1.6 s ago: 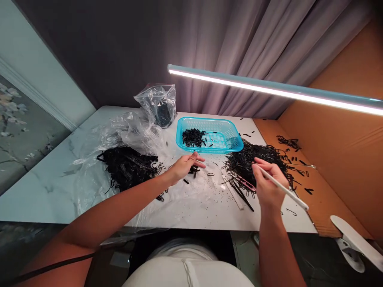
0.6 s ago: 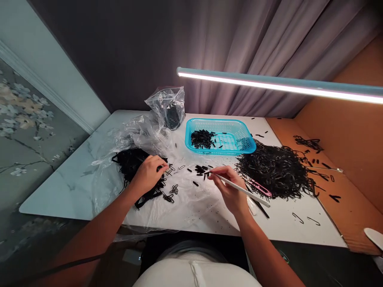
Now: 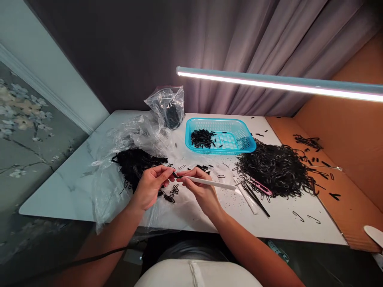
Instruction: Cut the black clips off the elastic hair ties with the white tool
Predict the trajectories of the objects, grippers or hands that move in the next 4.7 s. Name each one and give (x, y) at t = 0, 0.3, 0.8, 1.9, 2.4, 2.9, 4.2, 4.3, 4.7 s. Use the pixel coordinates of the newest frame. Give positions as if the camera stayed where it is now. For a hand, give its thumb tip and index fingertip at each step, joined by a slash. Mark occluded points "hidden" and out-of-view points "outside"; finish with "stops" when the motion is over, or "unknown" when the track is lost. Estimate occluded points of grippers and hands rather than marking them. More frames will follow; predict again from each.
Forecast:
white craft knife: (206, 183) (210, 186) (213, 182) (226, 189) (288, 180) (285, 185) (213, 186) (208, 182) (185, 141)
black hair tie with clip: (175, 174) (179, 176) (181, 177) (183, 181) (184, 180) hidden hidden hidden hidden
left hand: (173, 170)/(176, 173) (177, 174)/(177, 173) (181, 175)/(176, 172) (183, 181)/(183, 161) (187, 180)/(187, 163) (202, 168)/(206, 168) (159, 162)/(167, 159) (158, 159)/(168, 154) (168, 156)/(170, 151)
right hand: (184, 178)/(185, 180) (186, 179)/(186, 179) (190, 178)/(191, 181) (199, 172)/(198, 173) (266, 165)/(268, 166) (260, 165)/(260, 164) (190, 181)/(191, 182) (186, 178)/(187, 179) (171, 145)/(176, 146)

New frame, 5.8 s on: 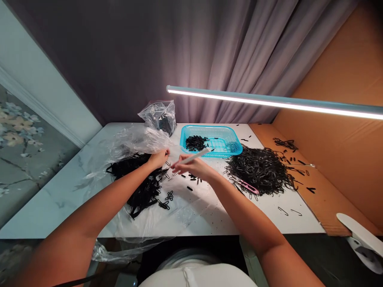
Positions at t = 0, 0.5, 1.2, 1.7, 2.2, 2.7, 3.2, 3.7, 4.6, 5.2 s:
white craft knife: (193, 157) (229, 179) (221, 188) (224, 189) (222, 189) (219, 191) (224, 183) (233, 184) (247, 170) (236, 175)
black hair tie with clip: (167, 153) (169, 169) (196, 184) (196, 181) (194, 179) (190, 178) (193, 175) (195, 175) (212, 167) (208, 174)
left hand: (167, 156)/(170, 155) (168, 173)/(173, 175) (196, 186)/(193, 183) (198, 187)/(193, 178) (194, 181)/(195, 174) (191, 180)/(192, 176) (191, 174)/(191, 173) (195, 174)/(191, 173) (193, 187)/(195, 180) (193, 184)/(193, 177)
right hand: (175, 165)/(181, 167) (209, 175)/(211, 178) (203, 184)/(204, 188) (202, 181)/(204, 187) (200, 179)/(199, 183) (196, 178)/(195, 183) (200, 175)/(200, 179) (211, 173)/(215, 180) (222, 161)/(227, 167) (218, 172)/(219, 175)

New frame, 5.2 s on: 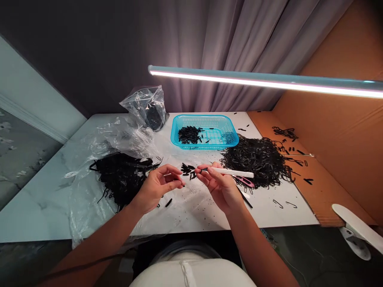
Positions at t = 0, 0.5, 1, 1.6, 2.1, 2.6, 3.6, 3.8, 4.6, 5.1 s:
white craft knife: (229, 171) (222, 173) (222, 178) (222, 189) (218, 178) (229, 178) (205, 210) (244, 204) (220, 189) (220, 190)
black hair tie with clip: (198, 171) (188, 176) (188, 177) (186, 181) (185, 175) (193, 172) hidden hidden hidden hidden
black hair tie with clip: (169, 203) (169, 203) (169, 203) (169, 203) (169, 203) (169, 203) (169, 202) (162, 197) (183, 183) (185, 182)
left hand: (181, 183)/(181, 175) (188, 179)/(190, 179) (189, 180)/(189, 182) (189, 182)/(185, 181) (183, 175)/(186, 172) (175, 164)/(174, 167) (170, 206)/(171, 204) (172, 198)/(171, 198) (185, 181)/(184, 177) (187, 185)/(186, 173)
right hand: (209, 169)/(210, 172) (203, 171)/(205, 173) (195, 177)/(198, 180) (192, 178)/(197, 185) (193, 175)/(195, 178) (203, 173)/(204, 175) (190, 195)/(188, 198) (218, 180)/(217, 181) (194, 184)/(195, 185) (193, 182)/(197, 186)

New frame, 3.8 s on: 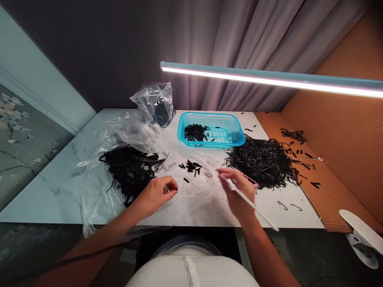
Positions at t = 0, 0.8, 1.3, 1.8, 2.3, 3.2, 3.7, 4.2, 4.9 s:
white craft knife: (248, 201) (225, 185) (225, 186) (225, 183) (223, 178) (217, 169) (215, 150) (312, 154) (224, 195)
black hair tie with clip: (168, 190) (191, 177) (192, 176) (191, 173) (188, 175) (187, 179) (190, 190) (179, 182) (187, 178)
left hand: (177, 191)/(176, 191) (192, 175)/(190, 172) (193, 179)/(192, 168) (188, 170)/(189, 172) (188, 172)/(187, 173) (188, 177)/(185, 176) (192, 192)/(191, 185) (182, 183)/(182, 179) (189, 176)/(179, 178)
right hand: (223, 177)/(222, 177) (200, 178)/(201, 180) (199, 176)/(203, 181) (198, 173)/(197, 175) (198, 173)/(200, 176) (197, 170)/(197, 173) (195, 165)/(197, 171) (278, 154)/(278, 154) (192, 181)/(197, 185)

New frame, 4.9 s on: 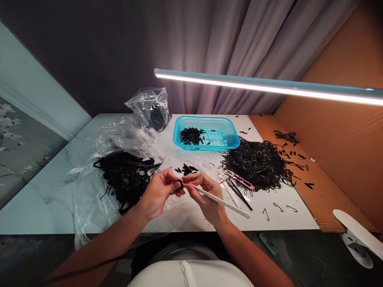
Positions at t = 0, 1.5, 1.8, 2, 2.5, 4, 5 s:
white craft knife: (218, 200) (267, 188) (251, 194) (240, 199) (224, 203) (229, 203) (229, 203)
pink thread snips: (243, 182) (243, 182) (243, 182) (243, 182) (243, 182) (238, 176) (274, 173)
black hair tie with clip: (181, 184) (183, 190) (186, 186) (186, 187) (186, 188) (184, 178) (201, 173)
left hand: (184, 182)/(174, 183) (188, 190)/(179, 184) (189, 184)/(183, 184) (190, 185)/(180, 186) (188, 186)/(178, 188) (186, 177)/(183, 175) (203, 172)/(197, 173)
right hand: (187, 187)/(192, 190) (243, 164)/(243, 167) unknown

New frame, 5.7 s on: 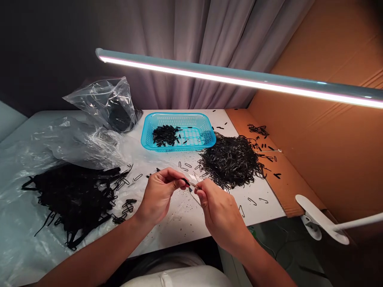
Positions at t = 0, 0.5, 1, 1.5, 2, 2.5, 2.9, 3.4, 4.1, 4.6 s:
white craft knife: (206, 210) (206, 210) (206, 210) (206, 210) (206, 210) (206, 210) (206, 210) (206, 210) (203, 207) (218, 207)
pink thread snips: (197, 187) (195, 185) (194, 189) (195, 191) (198, 191) (210, 200) (225, 175) (234, 160) (228, 176) (228, 176)
black hair tie with clip: (186, 183) (186, 182) (186, 186) (188, 190) (191, 192) (191, 201) (188, 205) hidden hidden hidden
left hand: (189, 181)/(184, 180) (188, 180)/(183, 179) (188, 184)/(183, 184) (188, 186)/(185, 185) (192, 188)/(185, 179) (195, 198)/(178, 189) (193, 203)/(178, 193) (152, 172)/(160, 171) (130, 205)/(132, 206) (144, 200)/(140, 195)
right hand: (200, 194)/(197, 198) (198, 192)/(198, 197) (197, 195)/(197, 200) (198, 197)/(198, 202) (201, 197)/(198, 201) (195, 198)/(191, 200) (214, 173)/(213, 176) (232, 162)/(239, 150) (204, 210)/(201, 208) (196, 202)/(195, 184)

